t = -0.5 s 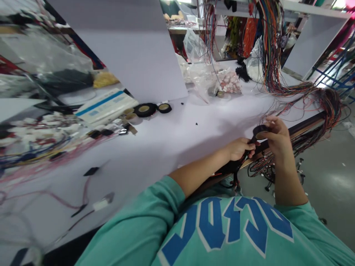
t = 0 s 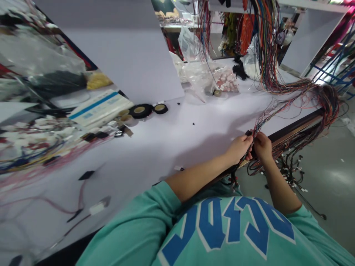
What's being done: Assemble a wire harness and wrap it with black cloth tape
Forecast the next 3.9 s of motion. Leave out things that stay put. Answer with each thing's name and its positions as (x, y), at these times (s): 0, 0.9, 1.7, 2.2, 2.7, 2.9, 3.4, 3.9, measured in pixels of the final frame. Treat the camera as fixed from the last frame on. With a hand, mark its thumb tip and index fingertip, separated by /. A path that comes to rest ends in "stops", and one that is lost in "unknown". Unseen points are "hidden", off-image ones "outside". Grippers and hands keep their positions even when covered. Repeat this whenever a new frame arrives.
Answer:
small roll of black cloth tape: (250, 135) (247, 128) (259, 127) (249, 127) (253, 127) (257, 126) (253, 124) (250, 122)
wire harness partly wrapped in black tape: (247, 151) (248, 147) (243, 146) (249, 146) (250, 147) (250, 150) (249, 146) (252, 142)
left hand: (251, 137)/(252, 144) (257, 134)/(260, 134) (253, 138)/(255, 136) (254, 131)/(253, 137) (258, 136)/(258, 135) (257, 138)/(258, 136) (257, 134)/(256, 133) (260, 130)/(260, 129)
right hand: (253, 137)/(248, 136) (257, 132)/(254, 131) (262, 122)/(260, 118) (252, 130)/(251, 128) (265, 124)/(264, 122) (252, 126)/(254, 120) (260, 133)/(258, 133) (256, 128)/(256, 127)

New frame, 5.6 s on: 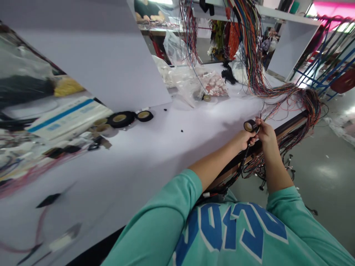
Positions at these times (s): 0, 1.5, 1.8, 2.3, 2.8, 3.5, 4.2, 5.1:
small roll of black cloth tape: (250, 126) (251, 120) (256, 116) (271, 121) (253, 116) (261, 114) hidden hidden
wire harness partly wrapped in black tape: (248, 146) (249, 144) (252, 137) (249, 139) (252, 138) (253, 138) (248, 142) (241, 139)
left hand: (256, 134)/(256, 134) (257, 124)/(258, 132) (259, 125)/(262, 124) (258, 125)/(259, 124) (258, 117)/(258, 126) (263, 123)/(263, 121) (264, 124)/(266, 124) (255, 116)/(258, 117)
right hand: (258, 118)/(258, 120) (254, 124)/(254, 121) (268, 121)/(266, 119) (272, 118)/(270, 116) (255, 119)/(258, 119) (258, 112)/(259, 106) (261, 127)/(260, 126) (251, 119)/(250, 117)

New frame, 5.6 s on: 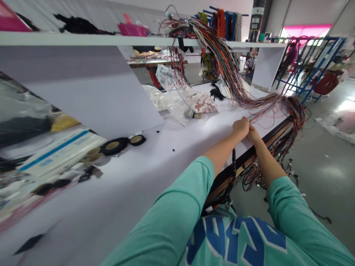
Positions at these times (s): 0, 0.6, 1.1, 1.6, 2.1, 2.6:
wire harness partly wrapped in black tape: (234, 151) (232, 146) (230, 145) (233, 142) (233, 151) (234, 141)
left hand: (244, 123)/(243, 122) (241, 124)/(240, 124) (232, 125)/(231, 122) (238, 123)/(241, 124) (237, 126)/(240, 124) (240, 120)/(243, 125)
right hand: (240, 129)/(240, 125) (238, 126)/(240, 131) (240, 127)/(236, 131) (237, 114)/(234, 119) stops

